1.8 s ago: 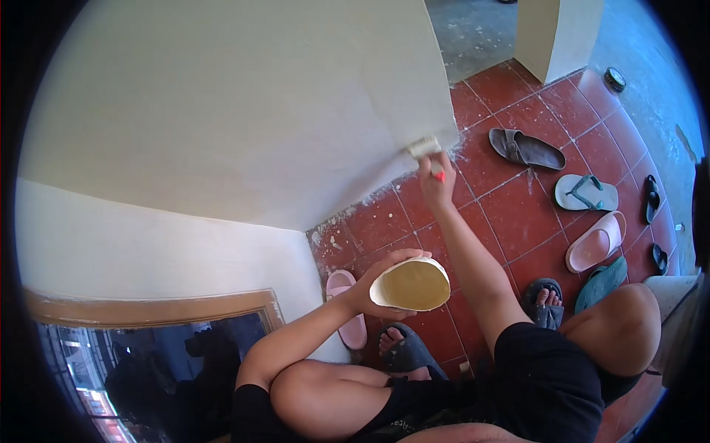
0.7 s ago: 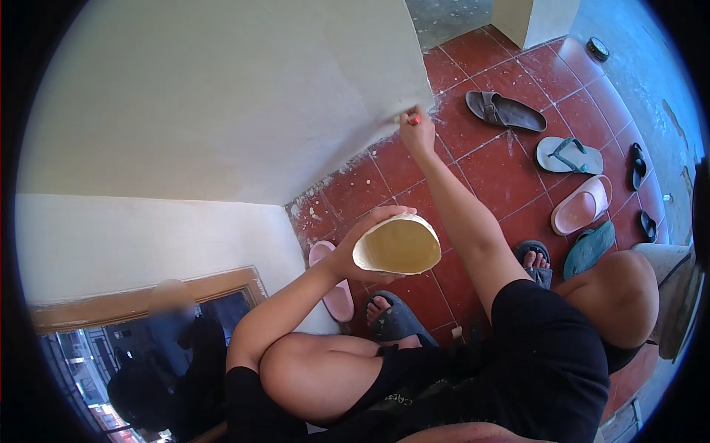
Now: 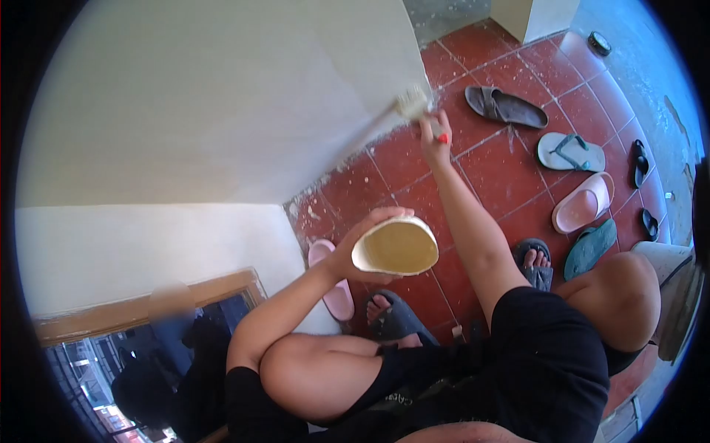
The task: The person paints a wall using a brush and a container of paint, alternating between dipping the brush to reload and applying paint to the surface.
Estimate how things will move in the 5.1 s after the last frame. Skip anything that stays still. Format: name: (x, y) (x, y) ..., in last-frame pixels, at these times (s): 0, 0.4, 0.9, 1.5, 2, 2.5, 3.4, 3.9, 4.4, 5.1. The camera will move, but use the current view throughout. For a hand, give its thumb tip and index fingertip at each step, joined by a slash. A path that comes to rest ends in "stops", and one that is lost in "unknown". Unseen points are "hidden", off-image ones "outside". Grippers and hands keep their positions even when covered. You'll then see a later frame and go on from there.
paintbrush with red-tipped handle: (424, 115) (423, 62) (433, 99) (421, 22) (408, 134) (359, 51) (384, 59) (431, 153) outside (547, 26)
cream plastic paint container: (396, 246) (395, 249) (394, 249) (396, 250) (392, 253) (386, 254) (391, 245) (398, 239) (444, 160) (482, 115)
left hand: (397, 280)/(402, 214) (398, 281)/(405, 216) (396, 282)/(400, 212) (394, 282)/(400, 213) (388, 282)/(394, 215) (382, 283)/(386, 218) (388, 278)/(393, 211) (394, 273)/(395, 202) (425, 206)/(442, 117) (504, 148)/(459, 93)
right hand: (421, 121)/(423, 118) (417, 56)/(419, 57) (431, 99)/(433, 95) (413, 11)/(416, 8) (403, 129)/(403, 129) (345, 45)/(354, 39) (374, 57)/(379, 55) (428, 148)/(428, 149) outside (540, 24)/(538, 16)

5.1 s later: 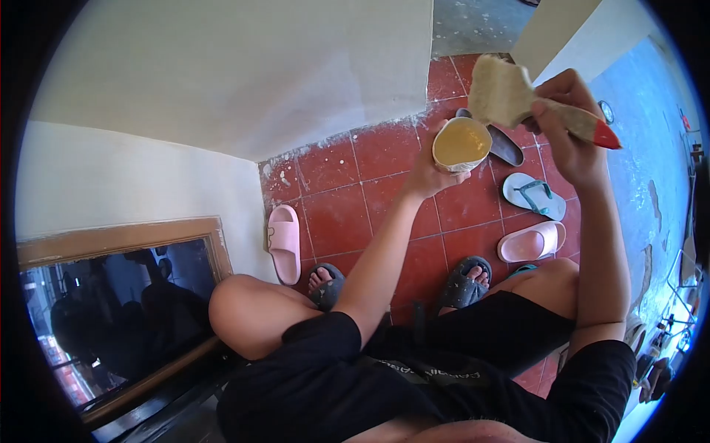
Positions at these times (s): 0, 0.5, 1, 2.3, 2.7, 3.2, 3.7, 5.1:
paintbrush with red-tipped handle: (540, 109) (517, 126) (423, 149) (397, 158) (399, 167) (399, 168) (405, 165) (409, 161)
cream plastic paint container: (461, 145) (431, 140) (381, 138) (384, 142) (388, 145) (392, 145) (394, 146) (400, 138)
left hand: (470, 178)/(450, 120) (441, 167)/(407, 107) (396, 161)/(346, 103) (404, 174)/(364, 111) (413, 173)/(361, 116) (420, 177)/(370, 118) (423, 172)/(367, 117) (414, 174)/(380, 113)
right hand: (535, 106)/(538, 97) (514, 134)/(514, 114) (433, 163)/(418, 147) (409, 158)/(386, 156) (415, 172)/(394, 159) (420, 174)/(398, 156) (419, 169)/(399, 162) (425, 163)/(400, 151)

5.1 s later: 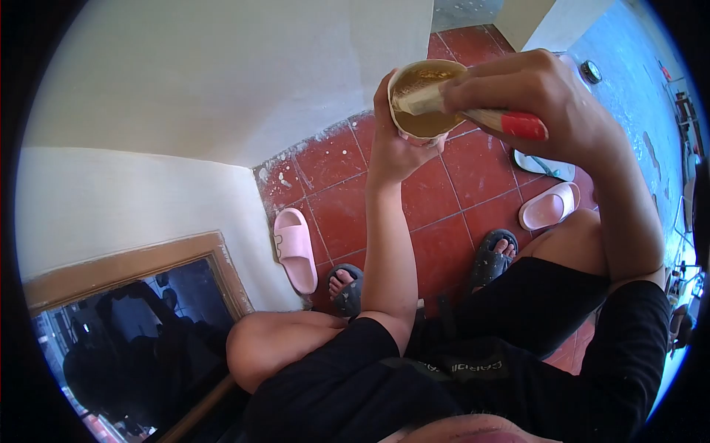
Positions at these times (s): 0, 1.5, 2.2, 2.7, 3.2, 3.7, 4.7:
paintbrush with red-tipped handle: (468, 111) (491, 112) (473, 110) (465, 111) (464, 102) (453, 114) (450, 85)
cream plastic paint container: (428, 101) (458, 119) (444, 116) (443, 113) (432, 110) (426, 107) (404, 103)
left hand: (448, 139)/(403, 75) (474, 142)/(432, 98) (458, 138)/(419, 97) (455, 134)/(413, 97) (451, 130)/(406, 92) (443, 127)/(398, 93) (432, 123)/(376, 88)
right hand: (484, 112)/(459, 99) (503, 123)/(491, 111) (482, 123)/(475, 112) (473, 122)/(467, 109) (473, 117)/(467, 105) (468, 128)/(460, 119) (466, 104)/(459, 89)

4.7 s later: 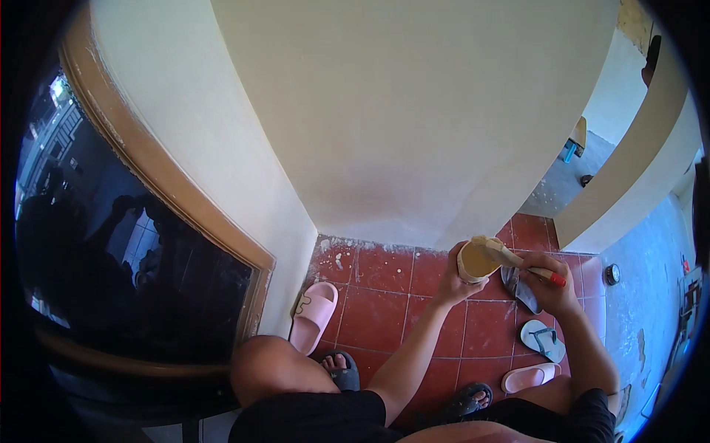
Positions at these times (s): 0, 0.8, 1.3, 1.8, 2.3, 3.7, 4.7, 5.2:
paintbrush with red-tipped handle: (519, 262) (522, 252) (516, 255) (501, 266) (495, 271) (463, 244) (471, 216) (468, 226)
cream plastic paint container: (479, 260) (472, 253) (471, 254) (455, 262) (458, 262) (414, 228) (392, 243) (390, 247)
left hand: (488, 281)/(468, 242) (485, 275)/(461, 236) (484, 274)/(458, 234) (465, 281)/(445, 247) (468, 284)/(452, 241) (436, 249)/(428, 227) (399, 271)/(399, 239) (395, 275)/(395, 244)
right hand: (522, 276)/(523, 267) (528, 265)/(529, 253) (523, 269)/(523, 259) (505, 269)/(503, 263) (495, 279)/(497, 264) (457, 250)/(463, 243) (464, 223)/(471, 218) (463, 230)/(467, 226)

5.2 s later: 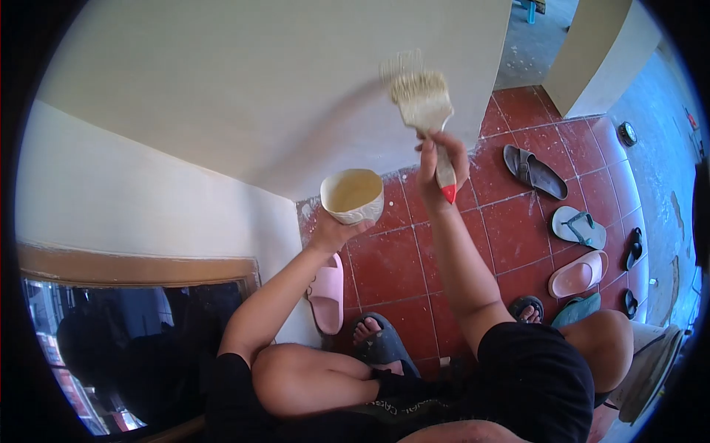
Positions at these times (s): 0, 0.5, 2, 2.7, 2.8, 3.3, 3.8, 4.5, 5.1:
paintbrush with red-tipped handle: (433, 131) (425, 162) (430, 139) (419, 163) (422, 160) (421, 195) (419, 173) (442, 146) (418, 157)
cream plastic paint container: (353, 195) (353, 199) (345, 194) (341, 205) (336, 206) (338, 203) stops
left hand: (371, 225)/(358, 188) (372, 229)/(362, 191) (366, 224)/(356, 188) (361, 232)/(350, 199) (355, 234)/(346, 204) (355, 228)/(345, 196) (356, 229)/(346, 196) (356, 230)/(347, 195) (359, 231)/(347, 189)
right hand: (427, 139)/(431, 132) (420, 168)/(422, 164) (430, 143)/(432, 136) (416, 159)/(416, 156) (420, 163)/(418, 157) (421, 194)/(425, 197) (416, 172)/(422, 177) (435, 144)/(443, 147) (417, 151)/(422, 156)

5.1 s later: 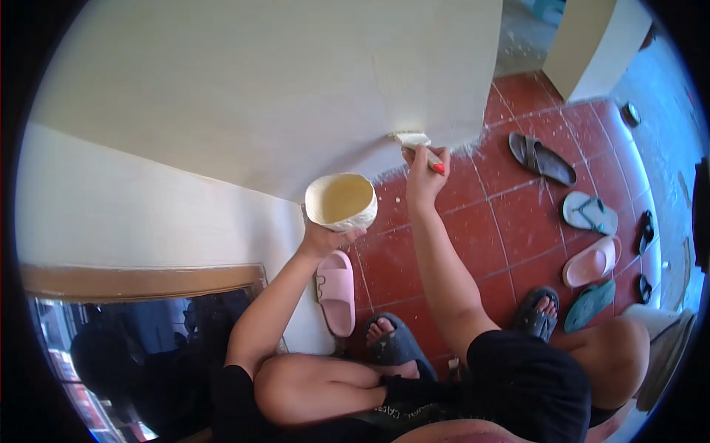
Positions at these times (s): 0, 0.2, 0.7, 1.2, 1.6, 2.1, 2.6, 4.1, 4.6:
paintbrush with red-tipped handle: (420, 151) (423, 94) (398, 125) (378, 74) (384, 144) (376, 82) (401, 158) (400, 179) (396, 146)
cream plastic paint container: (341, 202) (337, 197) (333, 194) (289, 183) (286, 184) (289, 188) (297, 192) stops
left hand: (364, 231)/(349, 189) (360, 228)/(345, 186) (357, 230)/(333, 176) (322, 213)/(299, 169) (317, 210)/(292, 170) (319, 217)/(297, 175) (324, 220)/(305, 179) stops
right hand: (420, 144)/(424, 149) (427, 87)/(433, 92) (396, 128)/(403, 131) (371, 65)/(384, 74) (378, 145)/(386, 147) (366, 77)/(372, 72) (393, 157)/(396, 156) (391, 177)/(394, 176) (391, 152)/(396, 147)

